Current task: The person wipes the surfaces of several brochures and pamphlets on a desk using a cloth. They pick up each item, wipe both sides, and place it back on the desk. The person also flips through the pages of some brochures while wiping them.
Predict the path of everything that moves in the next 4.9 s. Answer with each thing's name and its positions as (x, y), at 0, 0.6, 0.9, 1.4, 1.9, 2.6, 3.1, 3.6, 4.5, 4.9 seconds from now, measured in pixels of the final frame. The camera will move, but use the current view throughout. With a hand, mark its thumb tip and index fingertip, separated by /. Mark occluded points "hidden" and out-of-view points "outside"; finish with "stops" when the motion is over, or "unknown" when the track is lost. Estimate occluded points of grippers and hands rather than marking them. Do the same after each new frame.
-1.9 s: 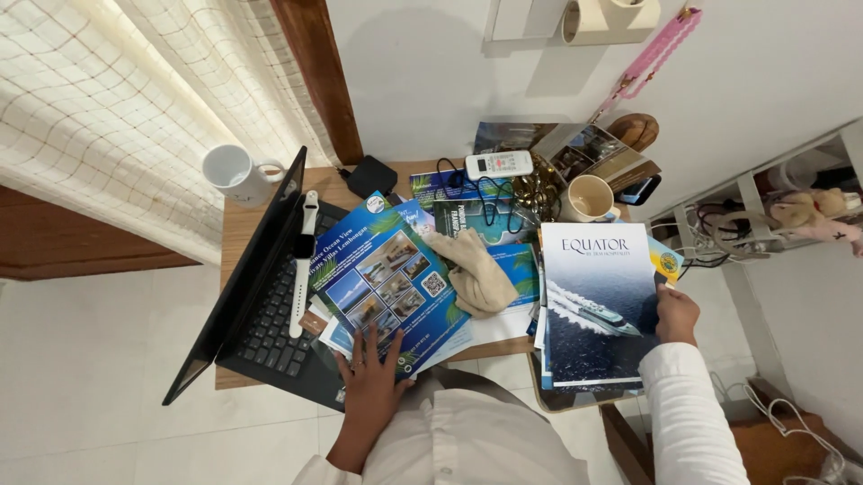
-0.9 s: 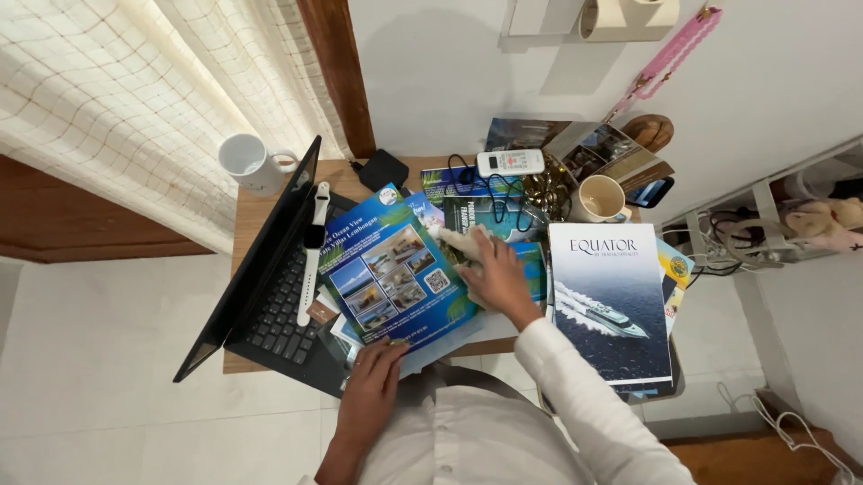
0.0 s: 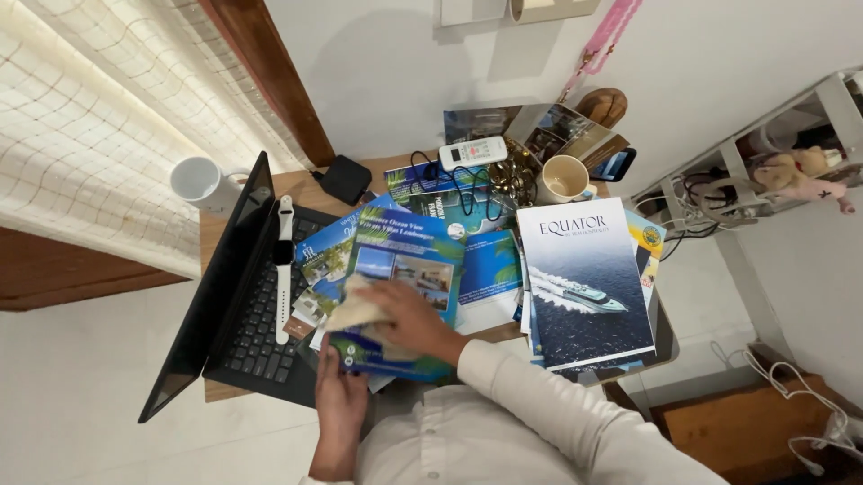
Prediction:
beige cloth: (364, 310) (401, 226) (385, 302) (348, 356) (353, 313) (429, 252) (421, 253) (467, 250) (420, 271) (392, 297)
dark blue villa flyer with QR code: (402, 294) (402, 303) (402, 295) (401, 285) (412, 286) (397, 285) (393, 282) (359, 271) (396, 272) (399, 278)
left hand: (332, 350)/(328, 332) (324, 350)/(340, 337) (319, 354)/(336, 336) (295, 349)/(327, 321) (340, 348)/(341, 340) (336, 352)/(342, 340) (330, 350)/(339, 340) (258, 325)/(278, 304) (387, 335)/(359, 313) (361, 329)/(360, 324)
right hand: (368, 327)/(353, 291) (404, 245)/(386, 229) (400, 313)/(376, 303) (369, 382)/(338, 365) (368, 329)/(342, 312) (438, 272)/(422, 248) (425, 266)/(415, 237) (466, 232)/(467, 217) (419, 271)/(412, 247) (396, 307)/(382, 279)

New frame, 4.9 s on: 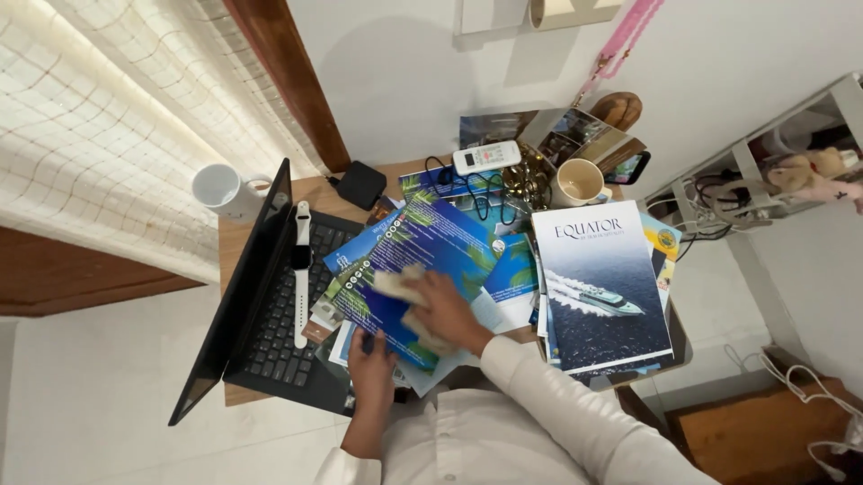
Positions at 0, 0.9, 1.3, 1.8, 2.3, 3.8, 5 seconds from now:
beige cloth: (409, 299) (376, 358) (405, 237) (433, 220) (434, 258) (387, 365) (426, 252)
dark blue villa flyer with QR code: (415, 280) (406, 287) (413, 300) (411, 297) (395, 291) (396, 277) (395, 291)
left hand: (379, 330)/(378, 326) (355, 343)/(361, 327) (377, 348)/(363, 332) (374, 349)/(362, 333) (366, 351)/(356, 332) (353, 348)/(363, 331) (374, 359)/(347, 337)
right hand: (414, 309)/(400, 280) (376, 351)/(348, 330) (404, 270)/(396, 247) (435, 230)/(429, 205) (439, 272)/(434, 249) (383, 362)/(363, 350) (425, 241)/(415, 221)

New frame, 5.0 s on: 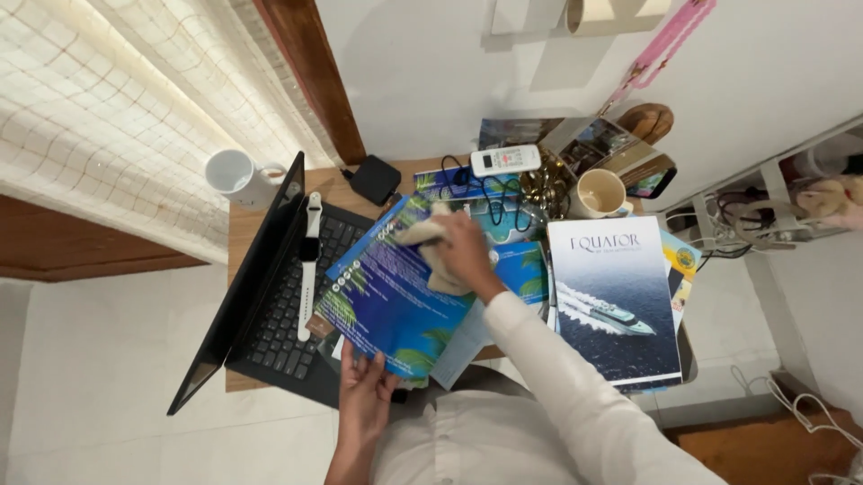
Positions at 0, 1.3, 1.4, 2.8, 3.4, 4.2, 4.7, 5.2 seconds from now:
beige cloth: (438, 249) (489, 237) stops
dark blue villa flyer with QR code: (405, 287) (612, 287) (629, 309) (611, 306) (620, 313) (616, 281) stops
light blue resort flyer with aerial photo: (461, 344) (461, 344) (461, 344) (461, 344) (461, 344) (461, 344) (469, 312) (476, 321)
left hand: (378, 355)/(353, 330) (427, 376)/(440, 345) (422, 379)/(430, 347) (412, 355)/(364, 318) (430, 351)/(382, 335) (440, 388)/(435, 368) (437, 370)/(436, 365) (432, 366)/(428, 362)
right hand: (439, 239)/(430, 217) (653, 309)/(656, 289) (669, 323)/(668, 302) (654, 285)/(675, 270) (614, 267)/(629, 252) (572, 275)/(566, 247) (575, 274)/(574, 243) (565, 267)/(566, 238)

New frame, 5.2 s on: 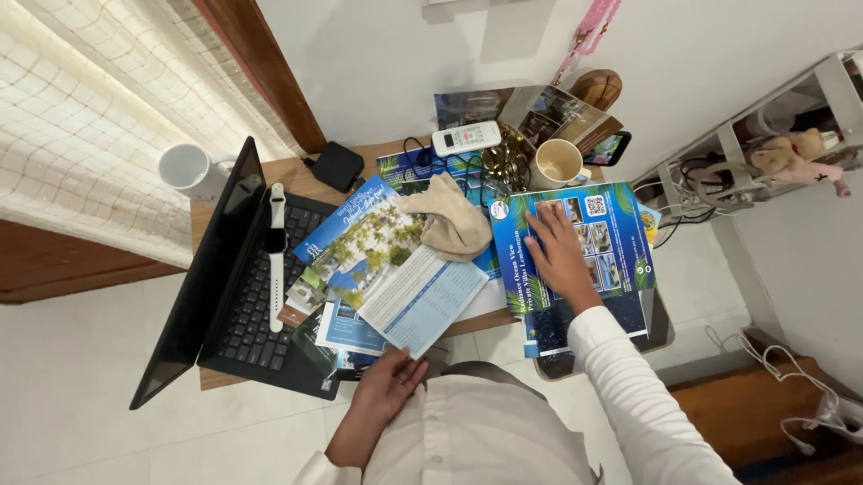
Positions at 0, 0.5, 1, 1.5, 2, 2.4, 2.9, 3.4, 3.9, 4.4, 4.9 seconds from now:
beige cloth: (452, 218) (440, 206) (398, 211) (345, 328) (365, 288) (365, 316) (372, 281) (338, 323) (351, 305) (337, 279) (336, 241)
light blue resort flyer with aerial photo: (391, 265) (380, 269) (383, 266) (376, 262) (384, 265) (384, 270) (382, 271) (373, 274) (384, 278) (392, 284) (399, 286)
left hand: (407, 349)/(403, 346) (376, 351)/(372, 338) (370, 353)/(359, 337) (355, 346)/(364, 337) (372, 352)/(358, 334) (366, 357)/(355, 346) (365, 359)/(356, 340) (373, 367)/(372, 354) (378, 373)/(376, 350) (382, 381)/(380, 356) (386, 383)/(383, 356)
right hand: (526, 239)/(526, 211) (427, 249)/(425, 200) (415, 234)/(388, 197) (356, 348)/(342, 322) (385, 310)/(366, 284) (385, 336)/(370, 312) (389, 304)/(373, 278) (365, 357)/(343, 329) (373, 324)/(355, 303) (349, 300)/(336, 284) (348, 264)/(336, 244)

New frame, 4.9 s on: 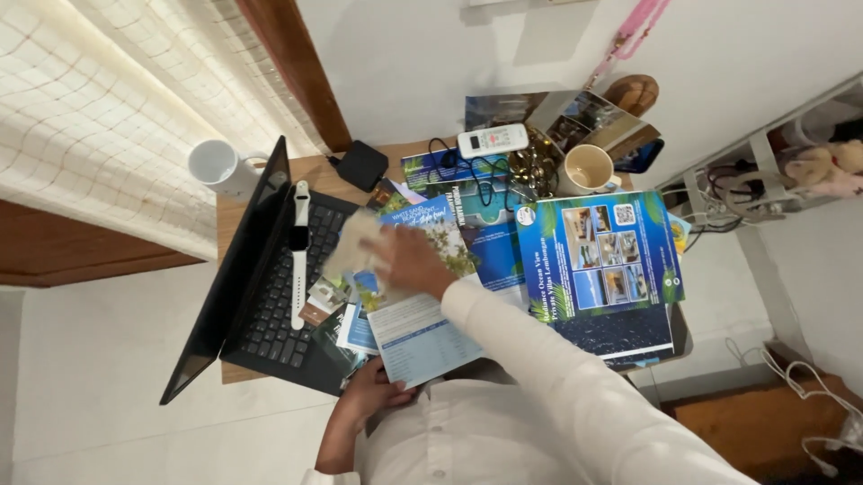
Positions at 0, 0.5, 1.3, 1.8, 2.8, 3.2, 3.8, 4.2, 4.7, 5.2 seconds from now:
beige cloth: (360, 242) (390, 299) (403, 304) (456, 272) (423, 269) (396, 294) (420, 218) (391, 252) (368, 293) (341, 329)
light blue resort flyer with aerial photo: (421, 290) (422, 283) (402, 270) (389, 269) (369, 275) (365, 272) (377, 280) (380, 279) (393, 283) (405, 282)
left hand: (404, 387)/(401, 359) (412, 380)/(405, 351) (405, 366)/(398, 339) (371, 350)/(382, 295) (383, 349)/(325, 335) (365, 351)/(359, 341) (386, 361)/(373, 346) (390, 360)/(375, 342) (392, 355)/(384, 335) (398, 360)/(388, 340)
right hand: (371, 266)/(360, 246) (409, 321)/(394, 302) (421, 328)/(410, 300) (456, 269)/(469, 253) (424, 295)/(423, 261) (410, 318)/(399, 289) (431, 239)/(420, 218) (414, 275)/(398, 254) (382, 318)/(372, 296) (367, 342)/(344, 329)

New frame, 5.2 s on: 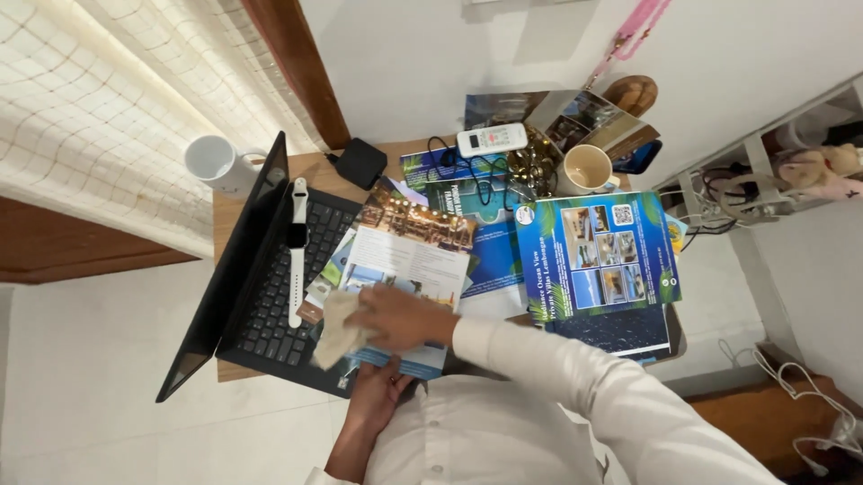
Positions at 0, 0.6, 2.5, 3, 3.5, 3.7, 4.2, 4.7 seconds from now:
beige cloth: (341, 325) (342, 310) (428, 236) (434, 229) stops
light blue resort flyer with aerial photo: (405, 279) (406, 279) (388, 293) (545, 295) (712, 268) (642, 271) (592, 263) (586, 266)
left hand: (397, 357)/(387, 337) (410, 354)/(412, 347) (329, 445)/(352, 357) (422, 391)/(497, 354) (409, 369)/(412, 329) (392, 368)/(388, 327) (378, 370)/(368, 338) (390, 363)/(363, 325)
right hand: (367, 338)/(344, 325) (360, 331)/(341, 309) (439, 233)/(429, 232) (601, 296)/(600, 257) (742, 245)/(748, 258) (633, 230)/(635, 234) (572, 230)/(557, 207) (565, 231)/(555, 204)

